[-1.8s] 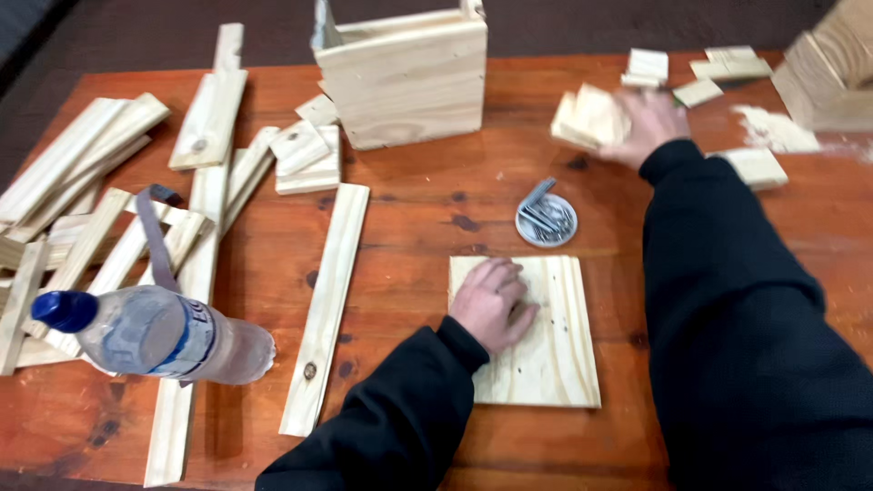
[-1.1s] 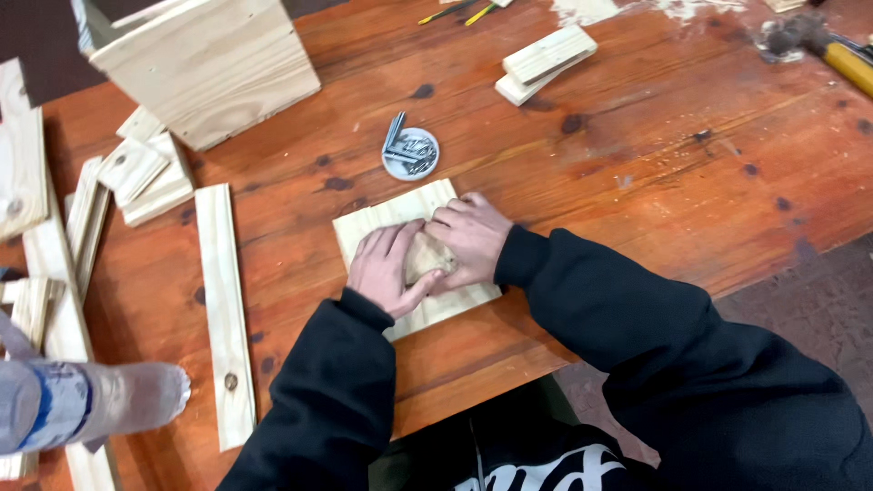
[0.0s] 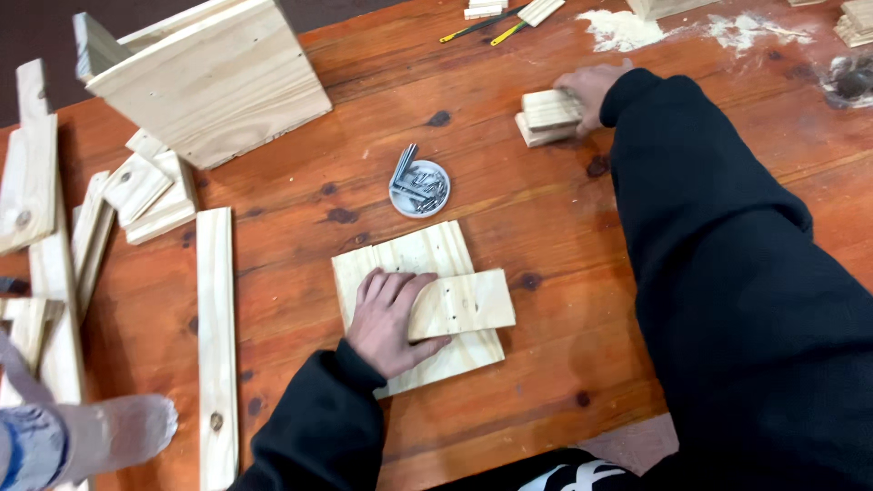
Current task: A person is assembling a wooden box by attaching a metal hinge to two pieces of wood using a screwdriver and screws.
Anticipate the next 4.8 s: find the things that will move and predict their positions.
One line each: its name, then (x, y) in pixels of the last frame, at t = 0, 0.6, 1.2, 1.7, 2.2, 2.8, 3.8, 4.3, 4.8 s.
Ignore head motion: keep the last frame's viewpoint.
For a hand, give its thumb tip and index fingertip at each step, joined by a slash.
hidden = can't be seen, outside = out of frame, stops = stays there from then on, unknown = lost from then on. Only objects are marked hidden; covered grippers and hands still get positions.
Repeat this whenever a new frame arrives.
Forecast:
small drilled wooden block with a knot: (458, 304) (452, 300) (516, 250) (544, 260) (529, 275) (526, 281) (471, 275) (408, 320) (408, 329)
small drilled wooden block: hidden hidden (499, 237) (518, 251) (552, 347) (521, 273) stops
stack of two wooden blocks: (551, 116) (549, 238) (595, 240) (592, 244) (577, 249) stops
left hand: (452, 337)/(434, 276) (444, 343)/(421, 279) (533, 301)/(485, 240) (578, 307)/(515, 241) (551, 350)/(514, 253) (510, 348)/(470, 291) (410, 344)/(372, 284) (423, 374)/(398, 303) (413, 366)/(395, 308)
right hand: (576, 144)/(557, 85) (535, 264)/(579, 220) (568, 265)/(627, 211) (567, 269)/(616, 213) (560, 276)/(587, 212) (563, 255)/(593, 212) (449, 317)/(488, 250) (395, 349)/(416, 269) (443, 190)/(438, 180)

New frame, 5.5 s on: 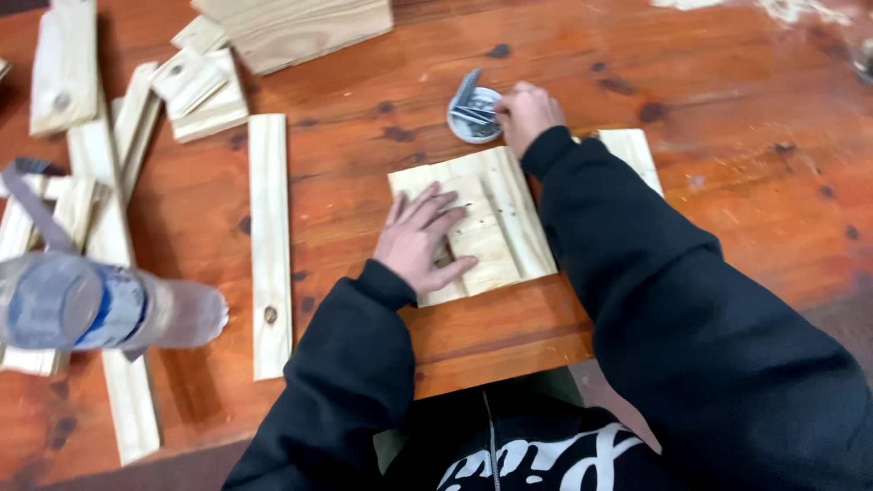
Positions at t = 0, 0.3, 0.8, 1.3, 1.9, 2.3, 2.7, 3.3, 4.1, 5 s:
metal L-bracket: hidden (516, 105) (470, 219) (477, 229) (489, 229) stops
left hand: (477, 264)/(467, 214) (475, 248)/(464, 201) (473, 252)/(472, 228) (476, 246)/(474, 240) (487, 277)/(487, 256) (735, 300)/(744, 280) (820, 268)/(852, 219) outside outside outside
right hand: (500, 116)/(498, 115) (528, 102)/(525, 102) (486, 247)/(483, 241) (504, 246)/(507, 245) (537, 248)/(539, 247) (710, 270)/(715, 263) outside outside outside outside

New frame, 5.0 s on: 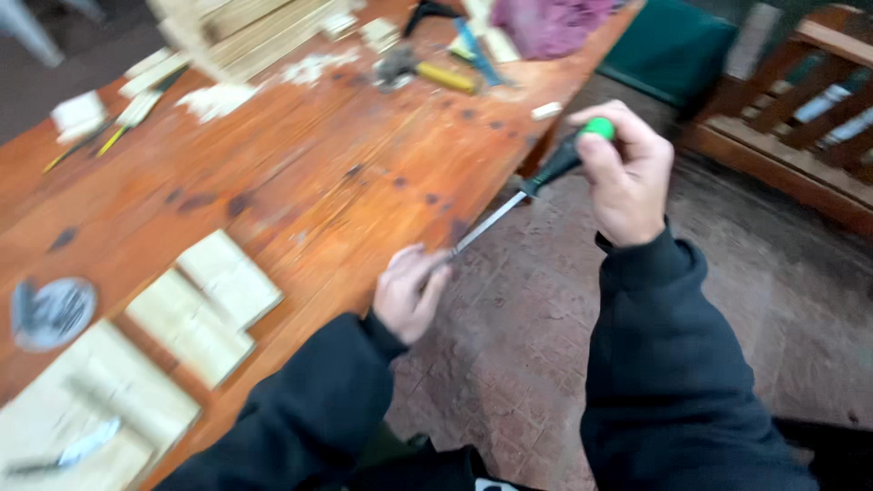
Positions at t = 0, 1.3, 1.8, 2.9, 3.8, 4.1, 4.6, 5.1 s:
metal L-bracket: (75, 450) (75, 450) (73, 450) (34, 448) (29, 484) (33, 482) (31, 483) (14, 487)
green and black screwdriver: (537, 181) (8, 371) (118, 379) hidden hidden hidden hidden outside
left hand: (442, 266)/(445, 251) (46, 486)/(23, 471) (64, 467)/(53, 462) (17, 467)/(16, 459) outside/(15, 465) (4, 471)/(20, 461) (5, 471)/(15, 464) outside
right hand: (574, 135)/(565, 123) (28, 374)/(23, 347) (177, 354)/(149, 367) (100, 299)/(97, 300) (106, 288)/(99, 294) (77, 285)/(76, 292) (72, 298)/(71, 297) outside

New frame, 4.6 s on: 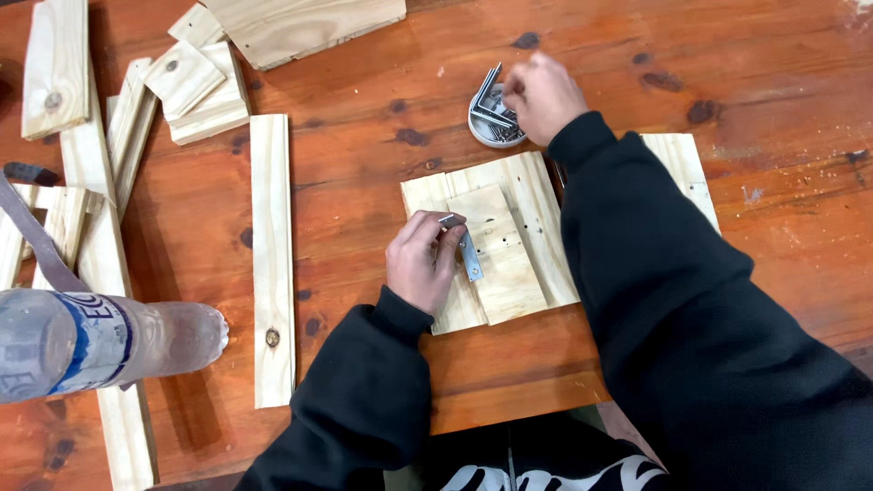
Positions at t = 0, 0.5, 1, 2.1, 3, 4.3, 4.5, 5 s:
metal L-bracket: (467, 248) (472, 248) (490, 264) (512, 234) (510, 236) (504, 240) stops
small metal screw: hidden (537, 171) hidden (480, 241) stops
left hand: (457, 226)/(460, 224) (461, 224)/(471, 217) (486, 241)/(498, 233) (480, 254)/(482, 233) (478, 249)/(477, 238) stops
right hand: (506, 99)/(506, 98) (530, 155)/(526, 158) (495, 249)/(486, 235) (520, 243)/(521, 227) (522, 244)/(541, 230) (512, 219)/(511, 198) (517, 233)/(506, 194) (521, 234)/(497, 198)

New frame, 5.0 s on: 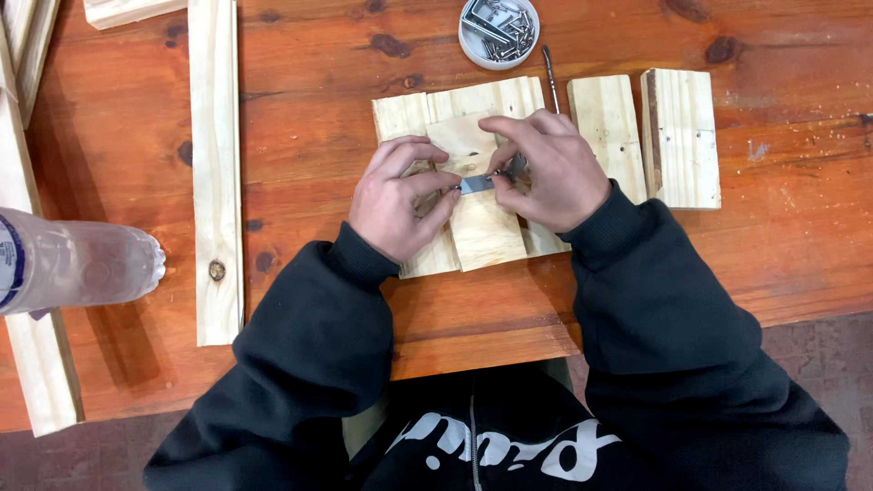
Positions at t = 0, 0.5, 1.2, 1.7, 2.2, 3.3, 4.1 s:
metal L-bracket: (480, 183) (473, 185) (472, 182) (473, 183) (498, 176) stops
green and black screwdriver: (551, 79) (551, 79) (551, 79) (551, 79) (578, 165) (566, 170) (626, 106)
left hand: (454, 190)/(456, 182) (456, 191)/(456, 181) (455, 192)/(457, 179) (455, 191)/(455, 180) (480, 185)/(473, 163) (487, 172)/(488, 164) (486, 174)/(488, 166)
right hand: (504, 175)/(481, 130) (498, 174)/(479, 133) (480, 174)/(477, 135) (487, 170)/(477, 137) (549, 221)/(581, 207) (567, 164)/(576, 144) (607, 117)/(607, 101)

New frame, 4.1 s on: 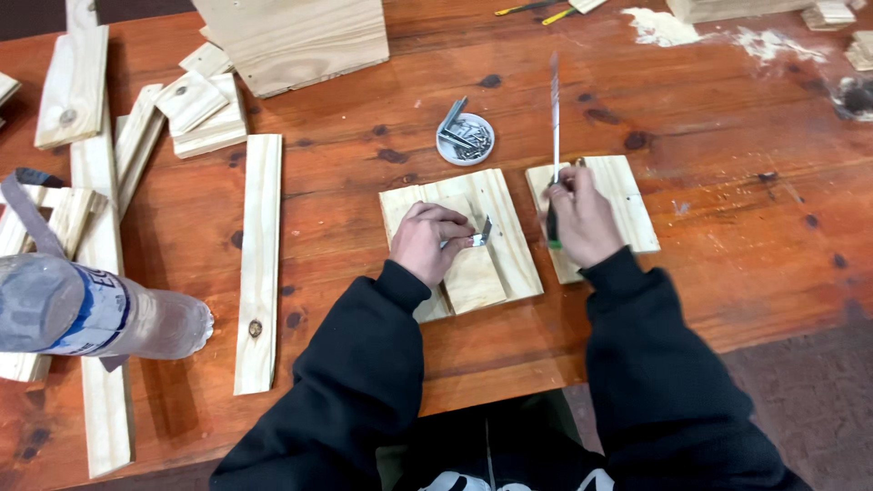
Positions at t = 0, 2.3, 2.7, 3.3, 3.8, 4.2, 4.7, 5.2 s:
green and black screwdriver: (555, 177) hidden hidden (503, 161) (468, 172) (471, 161) (479, 147) (482, 148)
small metal screw: (472, 239) (471, 237) (470, 235) (470, 235) (470, 237) (471, 236) (469, 238) (470, 215)

